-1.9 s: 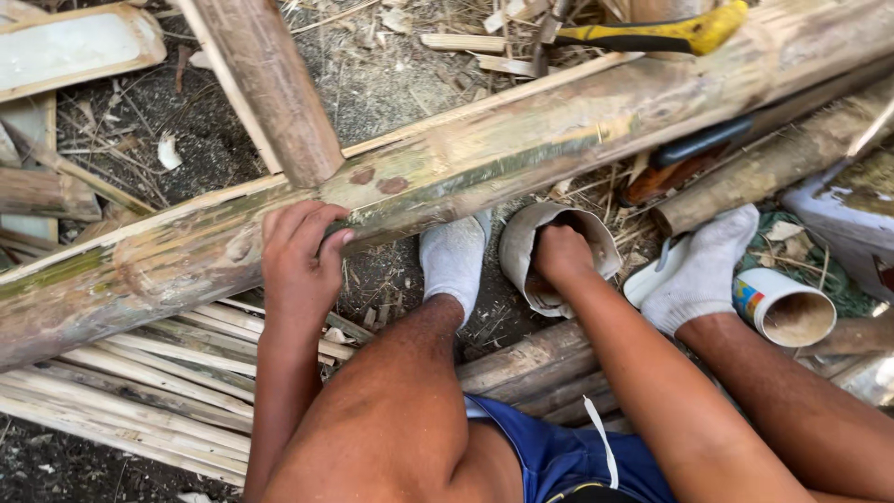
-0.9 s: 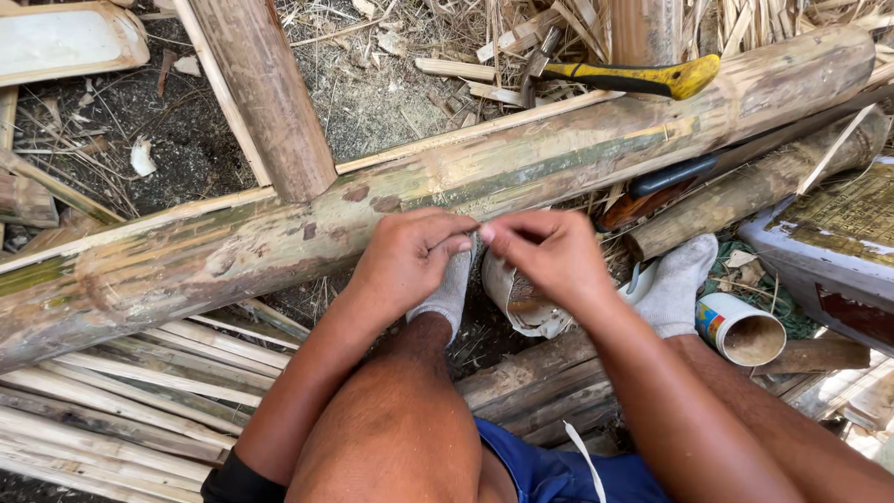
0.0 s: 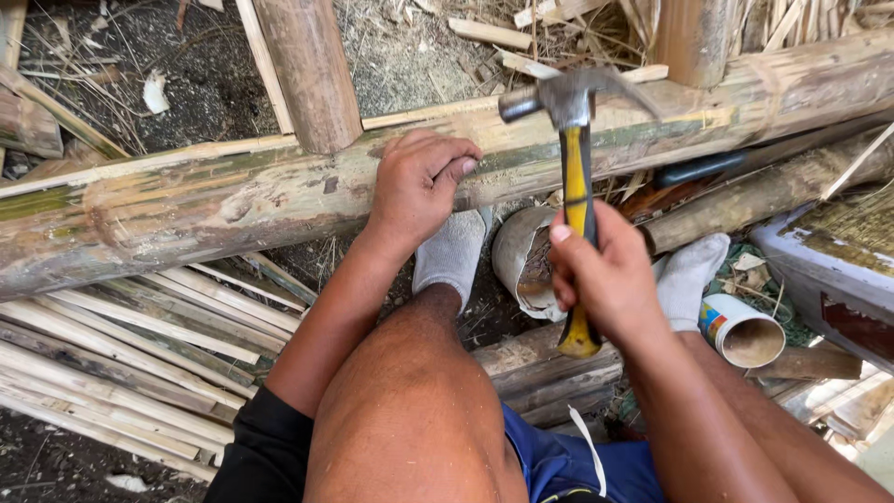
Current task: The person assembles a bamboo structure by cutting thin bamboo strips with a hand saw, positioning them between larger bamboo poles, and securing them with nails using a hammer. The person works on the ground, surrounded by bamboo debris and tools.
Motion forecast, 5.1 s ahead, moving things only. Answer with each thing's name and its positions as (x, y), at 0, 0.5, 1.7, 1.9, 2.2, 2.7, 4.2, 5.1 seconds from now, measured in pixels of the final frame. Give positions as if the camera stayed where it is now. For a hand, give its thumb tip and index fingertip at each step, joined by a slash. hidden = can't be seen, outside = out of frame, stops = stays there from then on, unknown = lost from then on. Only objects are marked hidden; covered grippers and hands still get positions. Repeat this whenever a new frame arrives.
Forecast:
claw hammer with yellow and black handle: (577, 189) (571, 248) (605, 305) (530, 236) (583, 234) (562, 230) (569, 221) (564, 225)
thin green-backed bamboo strip: (594, 140) (604, 143) (589, 141) (577, 144) (518, 166) (493, 171) stops
left hand: (473, 164)/(475, 154) (472, 171)/(472, 162) (477, 181)/(479, 163) (475, 185)/(477, 163) (407, 201)/(416, 186) (431, 271)/(440, 255) (471, 180)/(483, 165) (474, 164)/(483, 156)
right hand: (555, 237)/(561, 239) (556, 283)/(560, 266) (558, 323)/(561, 303) (544, 279)/(558, 272) (571, 252)/(582, 251) (554, 246)/(572, 247) (561, 245)/(578, 241) (557, 247)/(572, 238)

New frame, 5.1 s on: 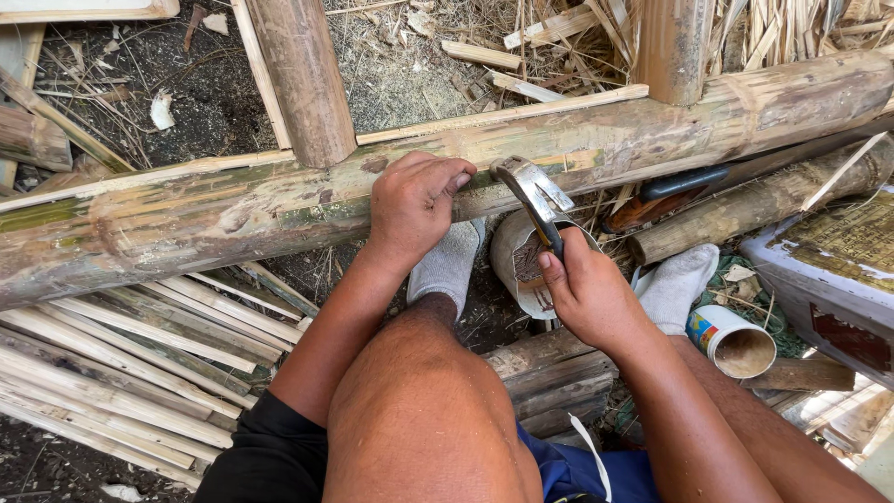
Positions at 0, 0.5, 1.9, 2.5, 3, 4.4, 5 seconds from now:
claw hammer with yellow and black handle: (549, 235) (550, 234) (559, 313) (567, 241) (579, 221) stops
thin green-backed bamboo strip: (478, 182) (437, 190) (428, 195) (375, 212) (404, 191) (404, 191) (395, 189)
left hand: (462, 177)/(470, 169) (469, 185)/(471, 174) (465, 196)/(466, 184) (402, 206)/(412, 198) (517, 295)/(527, 295) (518, 170)/(532, 153) (516, 153)/(515, 141)
right hand: (544, 255)/(559, 247) (542, 254)/(559, 250) (541, 314)/(532, 299) (555, 257)/(567, 263) (573, 234)/(595, 246) (570, 237)/(584, 249) (568, 237)/(582, 250)

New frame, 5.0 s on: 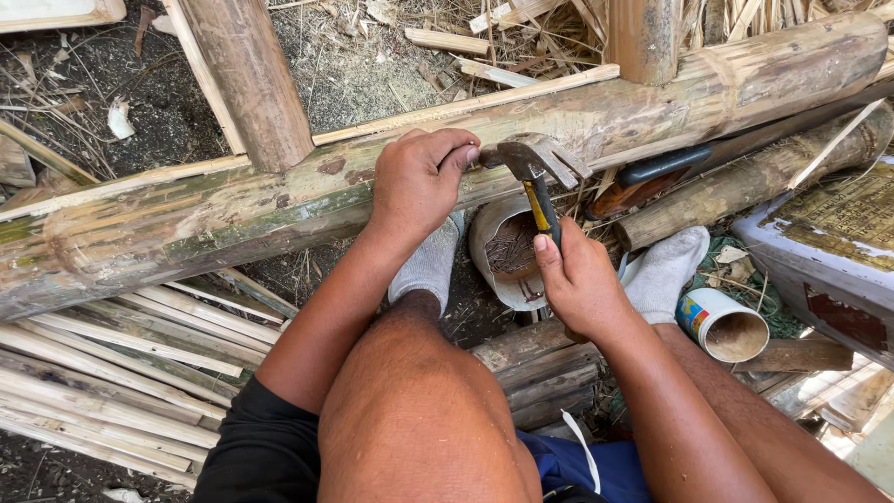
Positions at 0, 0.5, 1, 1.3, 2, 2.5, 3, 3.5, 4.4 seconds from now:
claw hammer with yellow and black handle: (545, 221) (555, 232) (557, 250) (539, 238) (533, 241) (530, 153) (498, 151) outside (555, 28)
thin green-backed bamboo strip: (349, 198) (348, 193) (347, 190) (340, 187) (335, 199) (329, 198) (314, 191) outside outside
left hand: (476, 153)/(474, 142) (478, 167)/(474, 157) (476, 174)/(477, 164) (475, 175)/(474, 166) (473, 180)/(470, 174) (451, 198)/(452, 168) (389, 194)/(412, 166) (474, 59)/(462, 46) outside
right hand: (536, 238)/(554, 249) (545, 246)/(558, 261) (547, 277)/(555, 276) (532, 267)/(545, 269) (527, 271)/(540, 265) (494, 174)/(521, 161) (482, 163)/(493, 163) outside outside

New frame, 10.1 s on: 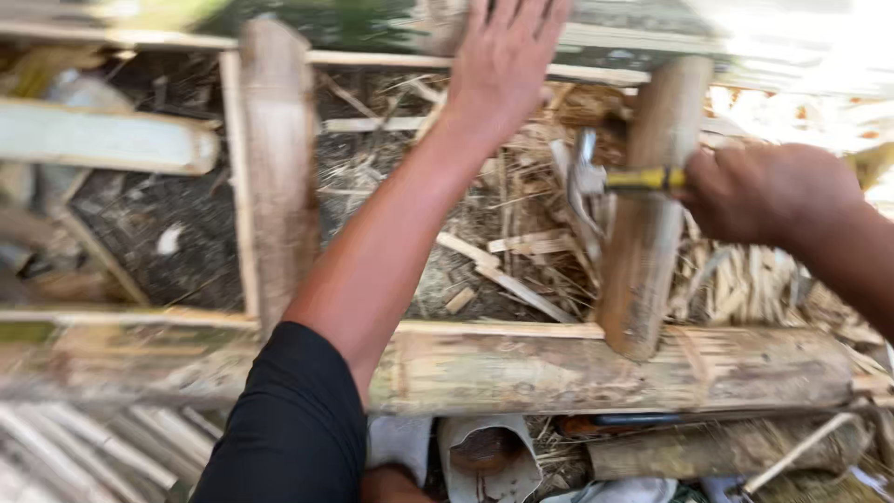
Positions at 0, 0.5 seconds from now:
claw hammer with yellow and black handle: (670, 179) (557, 303)
left hand: (543, 53)/outside (351, 49)/(373, 66)
right hand: (682, 193)/(732, 196) (556, 319)/(583, 326)

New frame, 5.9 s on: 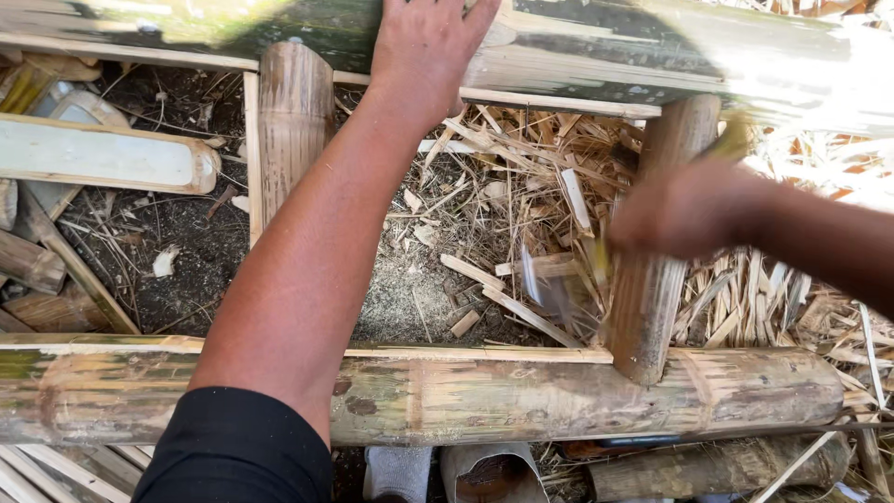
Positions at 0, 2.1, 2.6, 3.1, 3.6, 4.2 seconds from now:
claw hammer with yellow and black handle: (636, 224) (628, 195) (580, 343) (581, 342) (513, 313) (462, 143)
thin green-backed bamboo strip: (496, 96) (483, 82) (508, 66) stops
left hand: (447, 99)/outside (427, 73)/outside outside/(513, 495) (501, 458)/(506, 451) (506, 491)/(517, 487) outside
right hand: (626, 258)/(650, 241) (620, 212)/(659, 202) (583, 367)/(600, 373) (579, 354)/(601, 373) (506, 328)/(539, 325) (455, 161)/(517, 156)

